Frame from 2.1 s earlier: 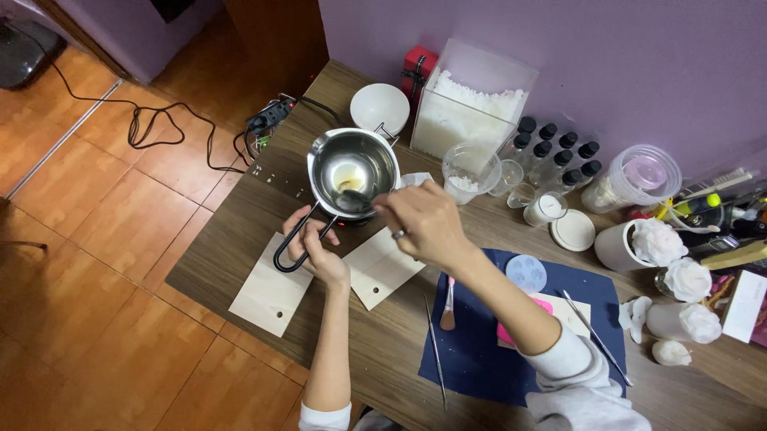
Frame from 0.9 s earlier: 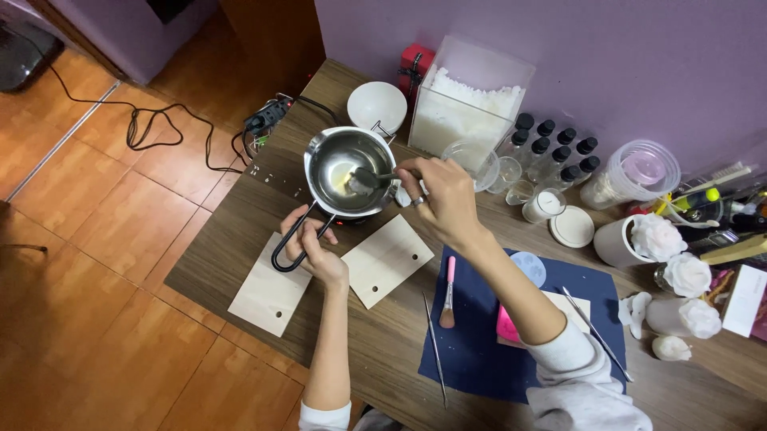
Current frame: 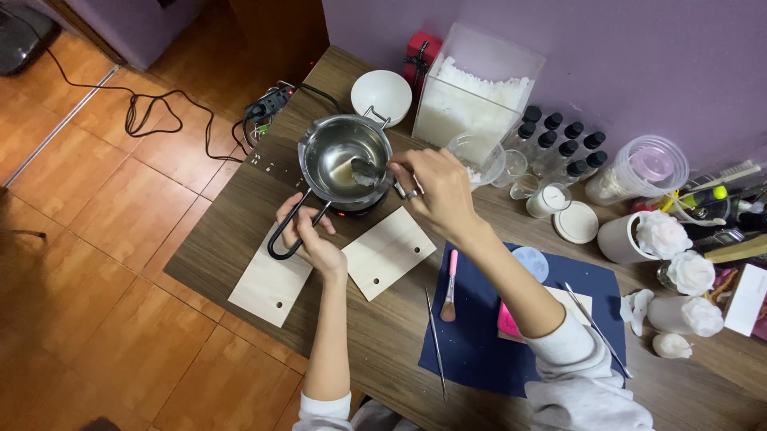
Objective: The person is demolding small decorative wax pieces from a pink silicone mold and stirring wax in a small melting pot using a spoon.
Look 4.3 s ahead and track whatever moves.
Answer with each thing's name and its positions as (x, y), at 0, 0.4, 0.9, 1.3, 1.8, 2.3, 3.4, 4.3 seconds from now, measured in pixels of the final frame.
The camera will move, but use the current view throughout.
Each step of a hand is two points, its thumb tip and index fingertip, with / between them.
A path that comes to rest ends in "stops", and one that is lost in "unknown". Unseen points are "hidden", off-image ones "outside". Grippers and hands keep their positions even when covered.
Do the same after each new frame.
long metal spoon: (383, 178) (379, 153) (380, 159) (379, 156) (378, 154) (380, 150) (387, 143) (389, 138)
left hand: (302, 211)/(301, 197) (299, 206)/(291, 190) stops
right hand: (393, 164)/(392, 164) (394, 148)/(391, 148) (388, 151)/(386, 153) (386, 154)/(384, 153) (385, 153)/(383, 153) (398, 138)/(390, 140) (405, 123)/(396, 128) (410, 117)/(400, 126)

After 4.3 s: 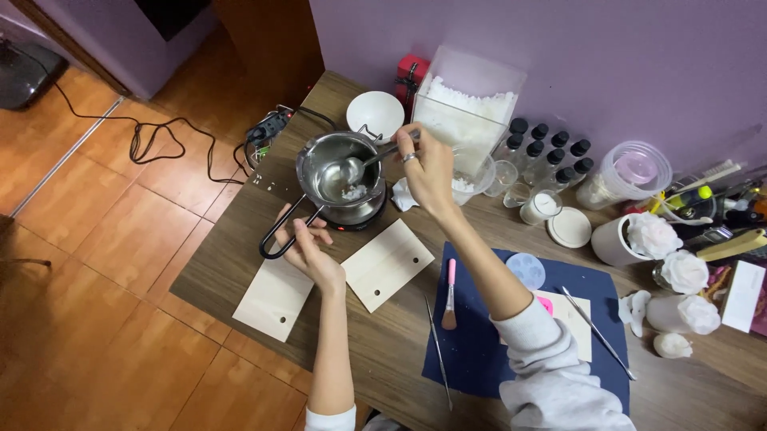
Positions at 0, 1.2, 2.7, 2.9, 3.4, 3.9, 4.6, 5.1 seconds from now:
steel melting pot with black handle: (342, 174) (336, 174) (332, 171) (333, 170) (333, 175) (375, 234) (395, 269) (391, 269)
long metal spoon: (380, 154) (369, 168) (371, 166) (371, 166) (371, 166) (371, 166) (418, 266) (421, 280)
left hand: (294, 222)/(283, 208) (319, 213)/(285, 202) (284, 225)/(273, 213) (285, 222)/(280, 208) (280, 231)/(273, 214) (302, 292)/(299, 271) (330, 317)/(331, 300) (329, 317)/(329, 300)
right hand: (397, 134)/(389, 143) (396, 155)/(397, 146) (366, 230)/(382, 228) (365, 230)/(384, 227) (410, 251)/(414, 241) (463, 291)/(467, 281) (455, 280)/(442, 272) (464, 283)/(448, 280)

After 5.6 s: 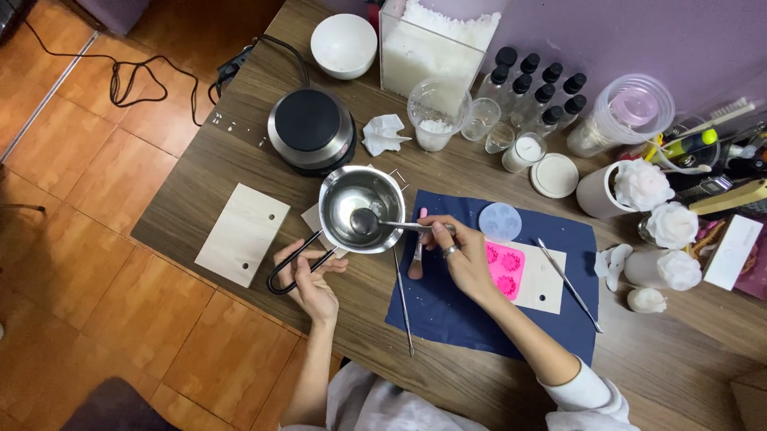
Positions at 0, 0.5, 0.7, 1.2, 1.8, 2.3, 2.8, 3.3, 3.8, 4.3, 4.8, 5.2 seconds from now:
long metal spoon: (399, 225) (399, 216) (397, 214) (388, 215) (523, 241) (548, 265) (541, 267) (542, 270) (529, 276) (540, 249) (397, 198) (386, 205)
left hand: (298, 259)/(298, 242) (293, 253)/(291, 237) (291, 249)/(291, 234) (311, 275)/(314, 261) (401, 302)/(407, 302) (404, 300)/(411, 302) (404, 302)/(413, 302) (404, 302)/(413, 303) (404, 303)/(413, 304) (407, 305)/(416, 305) stops
right hand: (436, 223)/(419, 222) (443, 212)/(424, 214) (441, 211)/(422, 212) (438, 215)/(420, 216) (597, 262)/(570, 252) (608, 287)/(586, 277) (600, 293)/(578, 283) (604, 299)/(581, 287) (580, 306)/(560, 298) (601, 272)/(580, 265) (430, 208)/(415, 206) (413, 208)/(400, 208)

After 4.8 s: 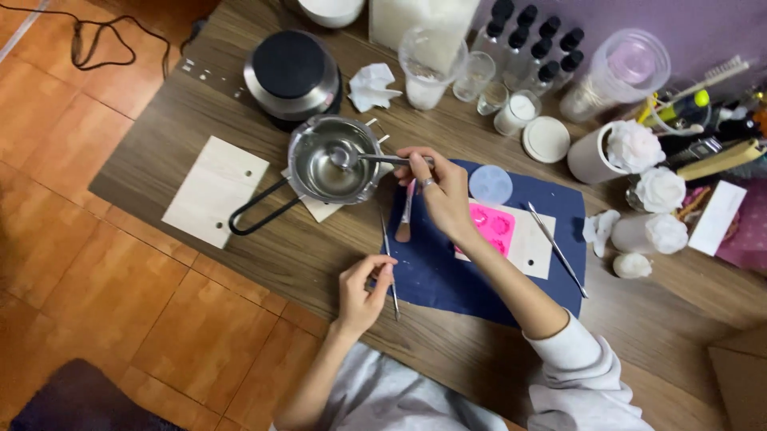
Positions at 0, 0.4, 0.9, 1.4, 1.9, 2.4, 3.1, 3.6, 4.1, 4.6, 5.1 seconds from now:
long metal spoon: (379, 158) (364, 167) (383, 165) (500, 193) (538, 230) (529, 230) (527, 230) stops
left hand: (388, 265)/(396, 265) (389, 266)/(396, 267) (390, 267)/(399, 267) (397, 263)/(405, 262) (428, 207)/(428, 212) (430, 216)/(427, 218) (430, 218)/(426, 223) stops
right hand: (414, 156)/(398, 155) (396, 158)/(382, 159) (436, 158)/(417, 159) (562, 202)/(540, 196) (594, 242)/(571, 235) (584, 246)/(565, 238) (583, 248)/(564, 240) (578, 252)/(558, 244) (578, 264)/(558, 256) (574, 269)/(553, 260) (578, 261)/(560, 253)

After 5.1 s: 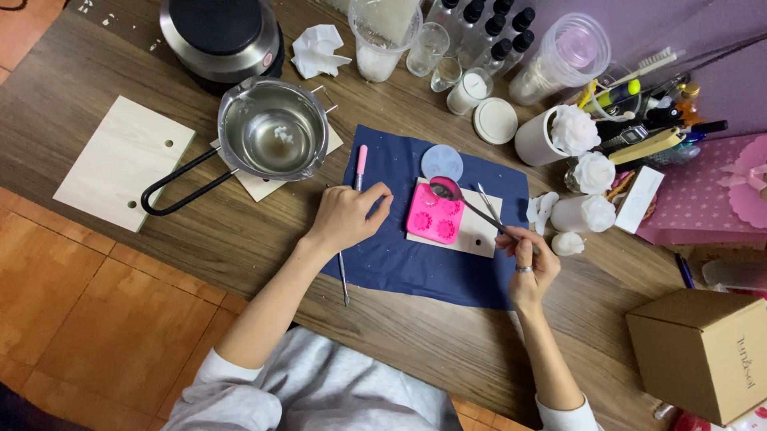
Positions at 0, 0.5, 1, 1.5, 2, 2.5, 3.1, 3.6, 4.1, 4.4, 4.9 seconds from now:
long metal spoon: (478, 213) (485, 166) (327, 126) (317, 134) (395, 141) (483, 189) (483, 209) (480, 207) (475, 204) (485, 200) (479, 205)
left hand: (388, 198)/(383, 203) (390, 201)/(386, 204) (395, 209)/(382, 209) (396, 210)/(378, 218) (397, 208)/(396, 205) (395, 209)/(388, 216) stops
right hand: (526, 236)/(509, 229) (544, 186)/(524, 178) (362, 127)/(349, 122) (362, 123)/(346, 124) (452, 138)/(433, 135) (535, 198)/(517, 192) (533, 224)/(516, 217) (528, 223)/(510, 216) (525, 218)/(505, 212) (533, 219)/(516, 211) (526, 221)/(507, 214)

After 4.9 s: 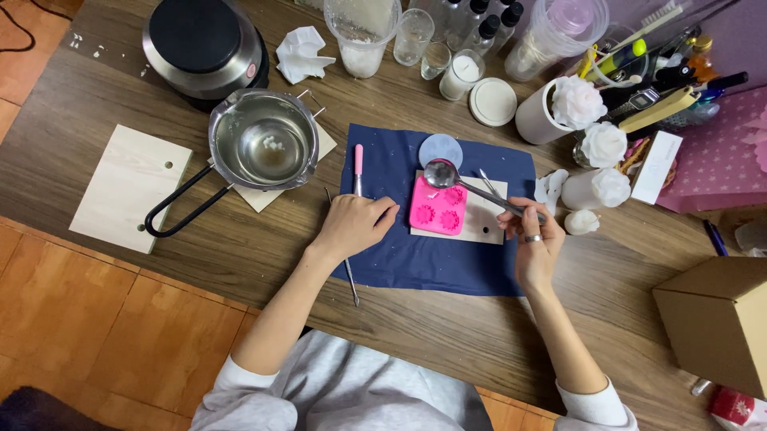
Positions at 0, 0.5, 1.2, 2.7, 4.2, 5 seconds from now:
long metal spoon: (482, 194) (479, 194) (484, 193) (493, 196) (491, 218) (478, 217)
left hand: (393, 205)/(387, 217) (393, 206)/(388, 216) (393, 206)/(388, 216) (395, 206)/(390, 214) (405, 225)/(404, 217) (404, 225)/(405, 216)
right hand: (531, 206)/(512, 200) (527, 208)/(508, 202) (537, 210)/(518, 203) (545, 212)/(528, 204) (537, 250)/(519, 239) (521, 247)/(505, 236)

